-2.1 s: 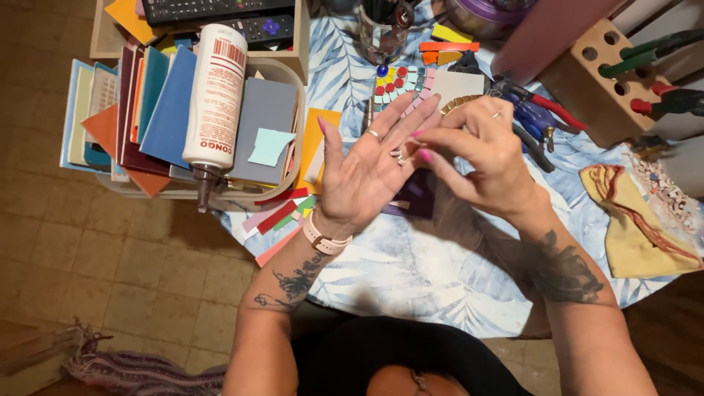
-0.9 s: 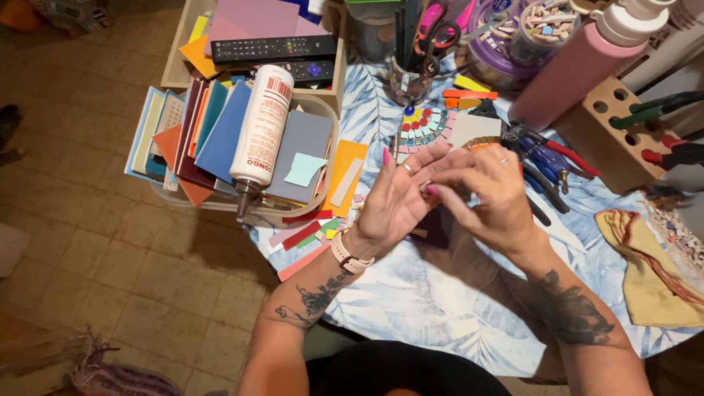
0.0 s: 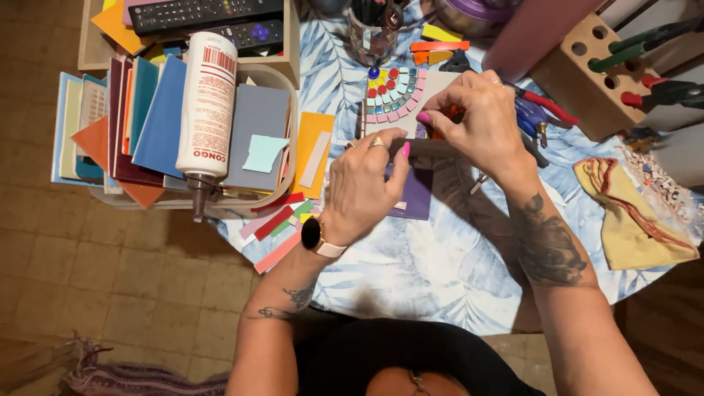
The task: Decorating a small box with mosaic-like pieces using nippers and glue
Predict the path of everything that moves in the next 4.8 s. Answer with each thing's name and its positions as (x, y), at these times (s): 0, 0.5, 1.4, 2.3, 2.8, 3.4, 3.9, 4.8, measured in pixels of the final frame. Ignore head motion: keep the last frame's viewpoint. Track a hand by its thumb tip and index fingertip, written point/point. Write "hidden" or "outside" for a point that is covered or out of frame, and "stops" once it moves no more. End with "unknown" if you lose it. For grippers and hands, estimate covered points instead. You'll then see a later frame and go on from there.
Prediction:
left hand: (403, 150)/(399, 140) (407, 154)/(401, 129) (411, 155)/(402, 160) (415, 156)/(413, 119) (415, 156)/(417, 118) (416, 160)/(414, 135) (417, 162)/(392, 179) (326, 121)/(397, 96)
right hand: (422, 114)/(432, 113) (433, 102)/(433, 109) (433, 105)/(437, 114) (437, 107)/(442, 117) (437, 107)/(441, 118) (438, 107)/(442, 118) (438, 108)/(443, 117) (438, 104)/(432, 96)

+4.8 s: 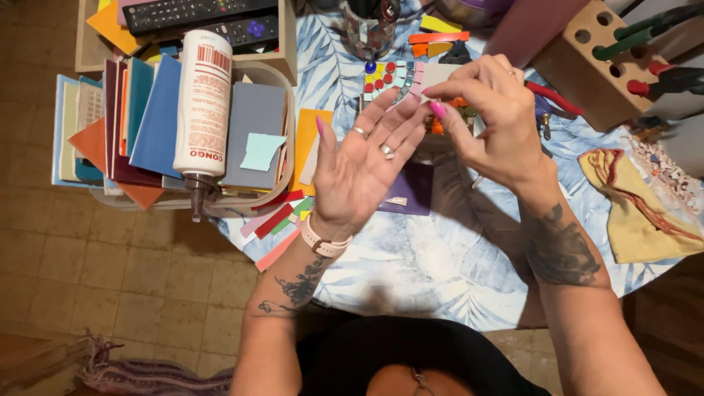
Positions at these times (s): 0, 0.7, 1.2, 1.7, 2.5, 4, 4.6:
tiny purple mosaic tile: (425, 99) (383, 150) (418, 116) (424, 107) (442, 92) (476, 73) (476, 75)
left hand: (321, 119)/(395, 92) (311, 128)/(390, 87) (339, 125)/(416, 106) (352, 136)/(412, 106) (364, 145)/(417, 103) (346, 132)/(394, 119) (342, 129)/(397, 121)
right hand: (435, 100)/(430, 91) (387, 157)/(388, 145) (424, 112)/(424, 108) (423, 106)/(434, 90) (442, 90)/(447, 82) (481, 75)/(477, 67) (480, 78)/(479, 69)

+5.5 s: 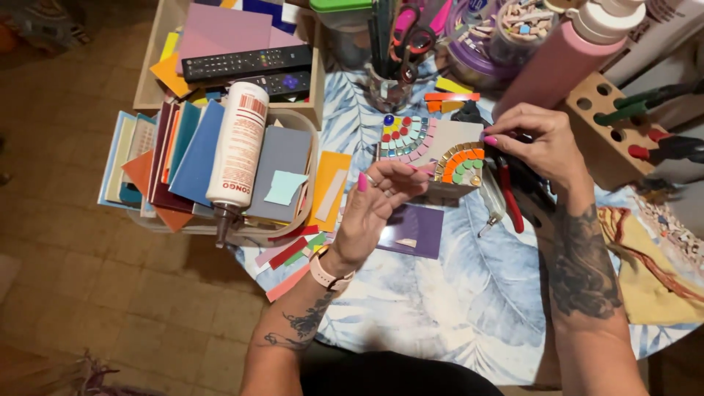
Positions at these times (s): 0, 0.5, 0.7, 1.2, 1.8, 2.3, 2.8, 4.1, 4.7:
left hand: (362, 179)/(409, 173) (359, 177)/(408, 172) (360, 179)/(409, 172) (419, 236)/(438, 194) (442, 244)/(483, 209) (305, 209)/(400, 197) (419, 244)/(457, 254) (403, 263)/(402, 241) (404, 240)/(404, 247)
right hand: (487, 139)/(488, 132) (489, 141)/(487, 132) (488, 140)/(487, 132) (516, 122)/(517, 118) (413, 277)/(399, 253) (440, 276)/(446, 194) (447, 276)/(441, 246) (445, 267)/(447, 252) (496, 178)/(514, 188)

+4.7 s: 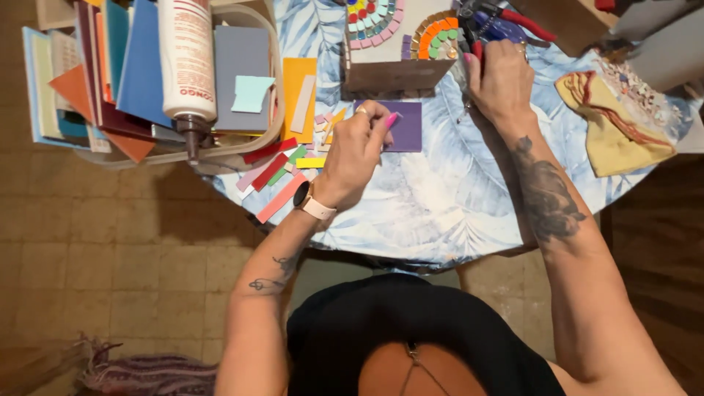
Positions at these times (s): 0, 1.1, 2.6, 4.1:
red-handled nippers: (489, 24) (518, 137) (471, 125) (498, 144)
small pale glass strip: (396, 114) (399, 112) (408, 104) (435, 131)
left hand: (390, 114)/(390, 127) (397, 119)/(402, 109) (396, 108)/(403, 94) (429, 131)/(431, 130)
right hand: (469, 54)/(488, 63) (499, 156)/(483, 132) (481, 132)/(479, 125) (519, 156)/(505, 145)

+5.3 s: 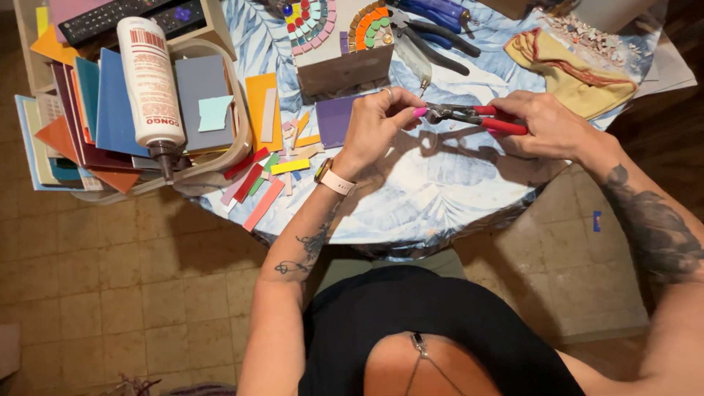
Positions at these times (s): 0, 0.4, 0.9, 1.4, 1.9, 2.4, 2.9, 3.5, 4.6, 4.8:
red-handled nippers: (475, 117) (474, 118) (475, 118) (474, 121) (476, 122) (495, 103) (401, 159) (376, 190) (339, 196) (348, 193)
yellow cloth: (567, 75) (567, 75) (567, 75) (567, 75) (567, 75) (567, 75) (567, 75) (542, 53) (401, 160) (421, 154)
small pale glass strip: (428, 110) (425, 112) (426, 113) (426, 115) (426, 116) (409, 112) (408, 194) (375, 202) (325, 207) (333, 202)
left hand: (422, 109)/(423, 112) (419, 111)/(422, 113) (421, 113)/(422, 115) (422, 115)/(422, 116) (422, 115)/(423, 116) (405, 114)/(407, 111) (405, 187)/(407, 179) (368, 198)/(367, 194) (318, 207)/(319, 204) (328, 205)/(327, 200)
right hand: (505, 137)/(489, 105) (498, 138)/(490, 113) (504, 137)/(489, 107) (500, 142)/(484, 109) (500, 142)/(489, 124) (496, 132)/(497, 131) (407, 205)/(403, 194) (541, 72)/(554, 40) (395, 150)/(380, 134) (418, 143)/(401, 123)

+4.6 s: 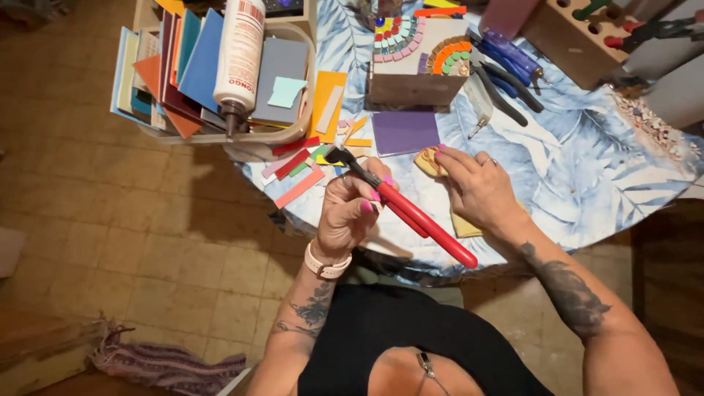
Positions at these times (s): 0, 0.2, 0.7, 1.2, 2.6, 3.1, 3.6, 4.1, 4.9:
red-handled nippers: (392, 200) (399, 200) (368, 192) (377, 187) (503, 152) (507, 152) (502, 147) (498, 151) (488, 156)
yellow cloth: (449, 187) (468, 188) (591, 140) (616, 157) stops
purple glass sheet: (405, 132) (405, 132) (405, 132) (394, 134) (391, 127) stops
small pale glass strip: (375, 206) (382, 204) (350, 199) (360, 193) (405, 141) (411, 149) (410, 156) stops
left hand: (370, 204)/(370, 202) (378, 205)/(377, 201) (343, 196)/(345, 191) (354, 192)/(355, 190) (407, 145)/(407, 133) (411, 153)/(406, 145) (411, 161)/(407, 149) (413, 164)/(406, 154) (413, 169)/(408, 156)
right hand: (444, 176)/(435, 157) (467, 177)/(457, 154) (591, 139)/(603, 108) (421, 182)/(428, 141) (488, 172)/(484, 165) (483, 169)/(479, 174) (481, 167)/(480, 176) (483, 171)/(478, 169) (476, 173)/(475, 176)

